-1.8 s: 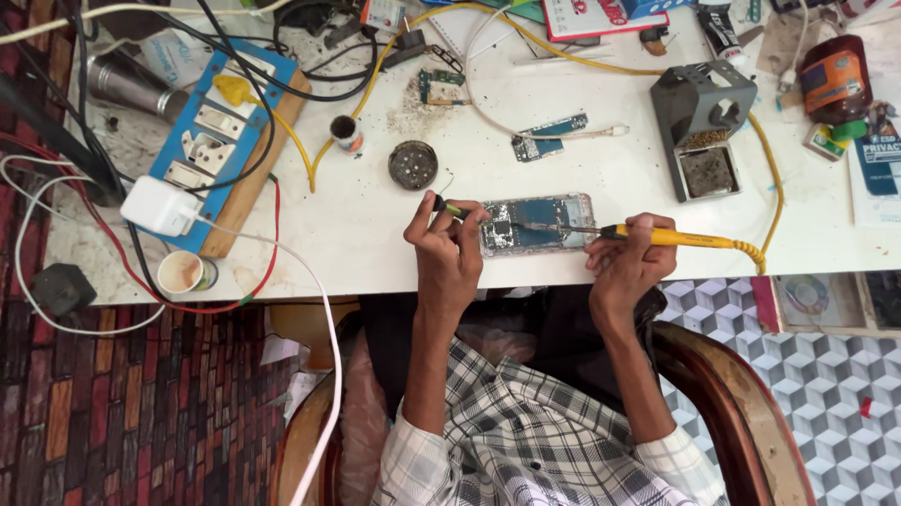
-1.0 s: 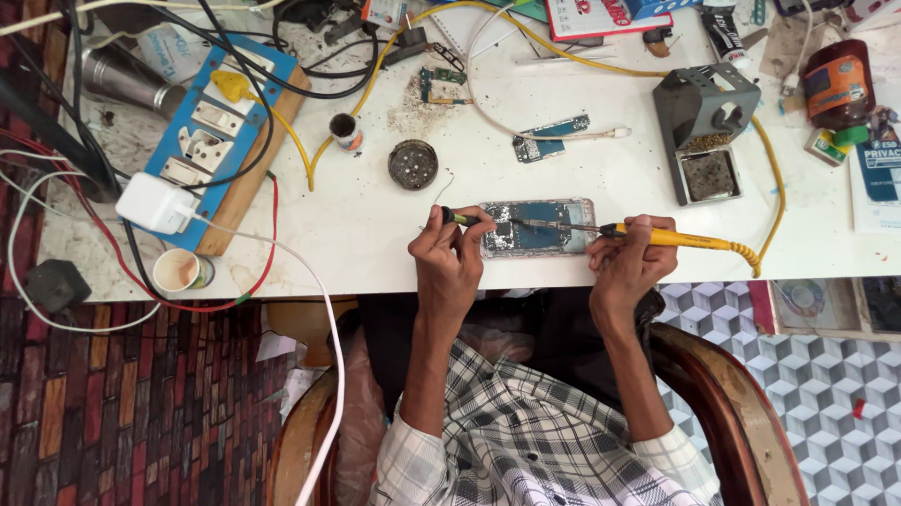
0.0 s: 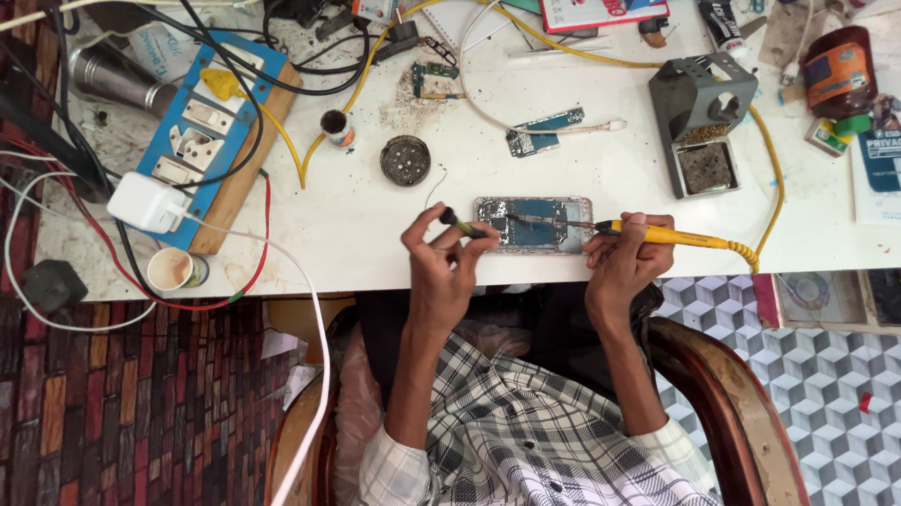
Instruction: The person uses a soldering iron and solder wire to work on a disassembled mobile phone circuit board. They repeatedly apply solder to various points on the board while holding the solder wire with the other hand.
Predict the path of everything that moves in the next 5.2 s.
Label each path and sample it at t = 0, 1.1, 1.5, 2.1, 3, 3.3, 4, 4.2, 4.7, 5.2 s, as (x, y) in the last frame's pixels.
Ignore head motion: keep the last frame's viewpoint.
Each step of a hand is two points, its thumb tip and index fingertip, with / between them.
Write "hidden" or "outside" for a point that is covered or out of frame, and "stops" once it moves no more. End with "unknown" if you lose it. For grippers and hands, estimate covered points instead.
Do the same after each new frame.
black and green screwdriver: (465, 228) (510, 250) (448, 208) (451, 231) (445, 221) (458, 184) (464, 184) (467, 182) (467, 183) (478, 189)
disassembled mobile phone: (534, 225) (534, 204) stops
left hand: (483, 235)/(442, 206) (523, 247)/(517, 247) (470, 208)/(430, 208) (472, 230)/(423, 217) (470, 216)/(420, 211) (475, 183)/(433, 166) (484, 189)/(439, 165) (488, 186)/(443, 164) (480, 188)/(447, 163) (486, 192)/(459, 170)

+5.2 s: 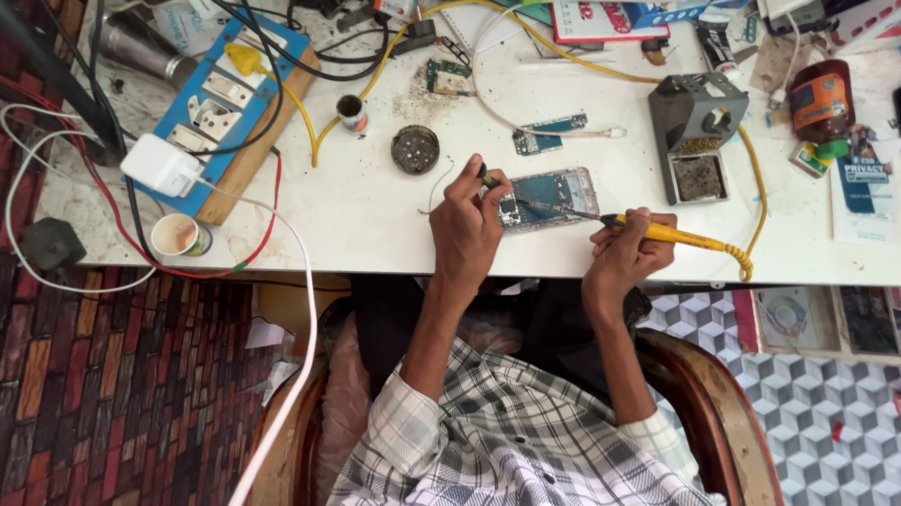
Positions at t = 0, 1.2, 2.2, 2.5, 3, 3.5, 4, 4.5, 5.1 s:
left hand: (496, 185)/(475, 159) (494, 185)/(470, 157) (492, 183)/(472, 161) (490, 182)/(468, 158) (487, 180)/(462, 156) (487, 181)/(457, 162) (485, 182)/(458, 164) (490, 184)/(465, 162) (494, 182)/(474, 159)

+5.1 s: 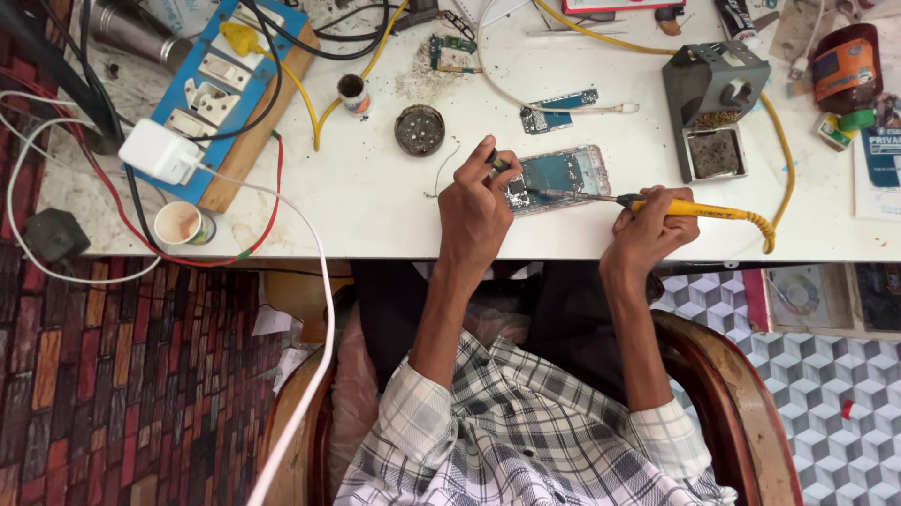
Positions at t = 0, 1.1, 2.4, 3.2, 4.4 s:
yellow soldering iron: (657, 205) (659, 198) (709, 203) (731, 190) (727, 217)
black and green screwdriver: (498, 163) (497, 166) (493, 159) (451, 149) (476, 95)
left hand: (506, 167)/(485, 143) (500, 171)/(483, 138) (496, 173)/(488, 130) (472, 156)/(421, 112) (493, 101)/(461, 36)
right hand: (663, 185)/(649, 204) (664, 175)/(650, 197) (720, 176)/(697, 192) (747, 166)/(721, 184) (751, 194)/(722, 200)

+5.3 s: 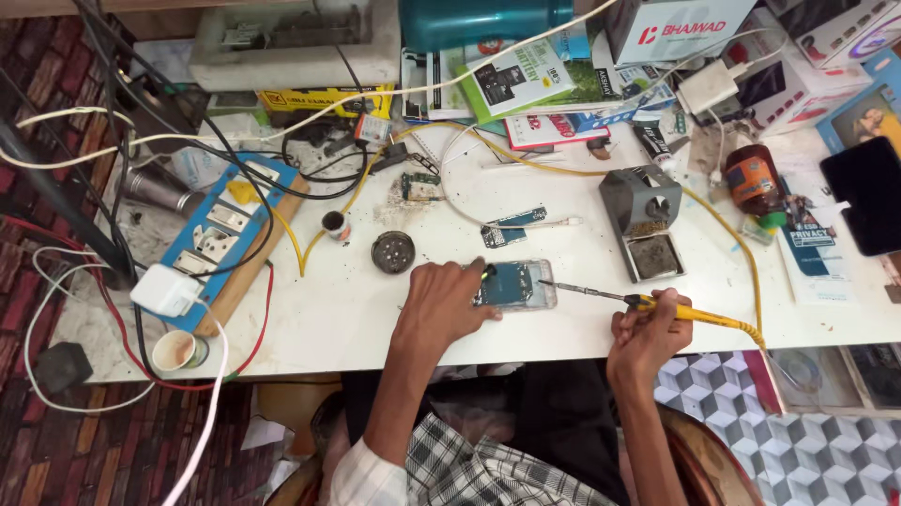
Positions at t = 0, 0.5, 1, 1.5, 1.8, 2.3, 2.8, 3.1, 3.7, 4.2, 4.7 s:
yellow soldering iron: (662, 308) (659, 292) (664, 298) (671, 297) (664, 297) (647, 294) (659, 260) (659, 299) (659, 300) (621, 296) (604, 288)
black and green screwdriver: (484, 275) (481, 297) (478, 266) (396, 290) (388, 289) (395, 291) (405, 267) (396, 308) (416, 291) (416, 282) (424, 277)
left hand: (498, 320)/(473, 265) (495, 354)/(471, 273) (477, 284)/(458, 281) (391, 281)/(407, 277) (379, 284)/(398, 278) (389, 281)/(409, 279) (418, 278)/(440, 294) (398, 305)/(415, 300) (415, 289)/(434, 286) (415, 276)/(432, 274) (432, 274)/(445, 281)
right hand: (672, 289)/(653, 299) (671, 276)/(652, 286) (668, 282)/(651, 292) (687, 276)/(668, 287) (672, 275)/(658, 282) (661, 275)/(643, 284) (683, 248)/(666, 263) (675, 287)/(656, 299) (673, 286)/(653, 298) (631, 280)/(622, 291) (608, 274)/(603, 282)

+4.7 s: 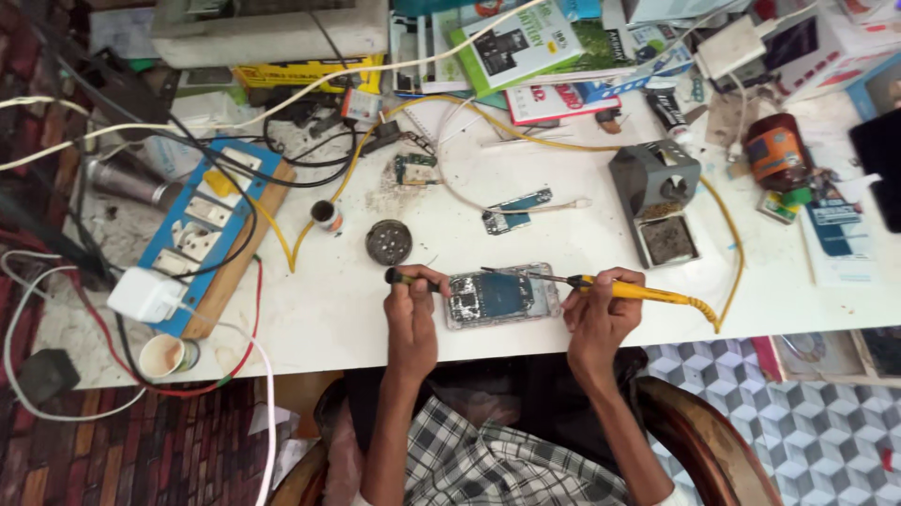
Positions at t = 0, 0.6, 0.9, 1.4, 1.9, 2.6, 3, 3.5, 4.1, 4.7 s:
black and green screwdriver: (412, 281) (409, 285) (413, 287) (415, 289) (415, 293) (401, 296) (407, 300) (421, 287) stops
left hand: (420, 278)/(436, 283) (425, 286)/(376, 251) (428, 287)/(398, 257) (427, 292)/(403, 262) (430, 305)/(408, 276) (412, 290)/(392, 271) (421, 297)/(401, 276) (434, 289)/(413, 262) (436, 288)/(416, 267) (435, 301)/(414, 272)
right hand: (609, 273)/(603, 280) (595, 266)/(588, 274) (591, 265)/(584, 275) (588, 262)/(585, 275) (587, 262)/(584, 276) (601, 264)/(594, 276) stops

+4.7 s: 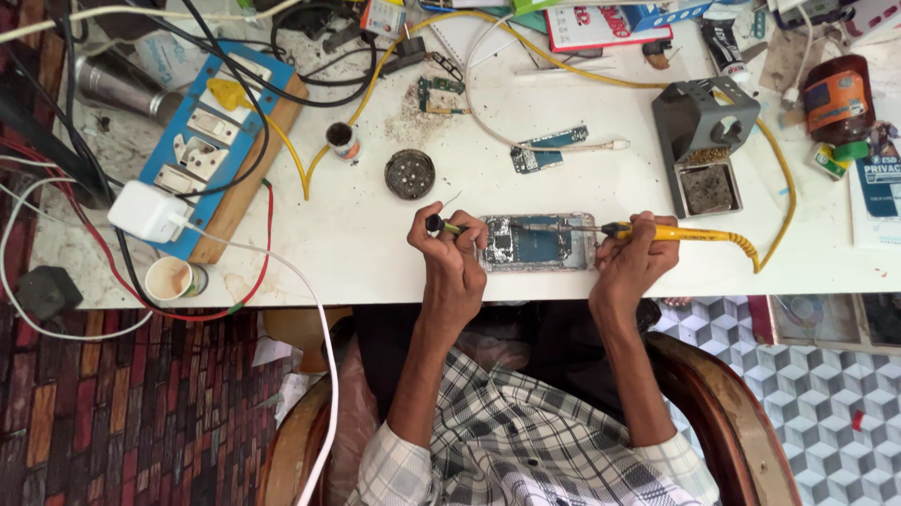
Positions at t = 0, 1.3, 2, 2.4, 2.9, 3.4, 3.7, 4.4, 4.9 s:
yellow soldering iron: (641, 232) (649, 231) (712, 258) (727, 256) (710, 253) stops
black and green screwdriver: (450, 228) (455, 228) (511, 236) (502, 235) stops
left hand: (463, 242)/(447, 209) (468, 239)/(449, 204) (526, 238)/(510, 212) (518, 241)/(502, 210) (521, 238)/(507, 209) (520, 242)/(504, 207) (520, 242)/(504, 206) (516, 240)/(498, 205) (515, 238)/(496, 201)
right hand: (649, 211)/(635, 231) (654, 212)/(638, 224) (730, 238)/(710, 256) (746, 236)/(724, 255) (726, 237)/(707, 252) stops

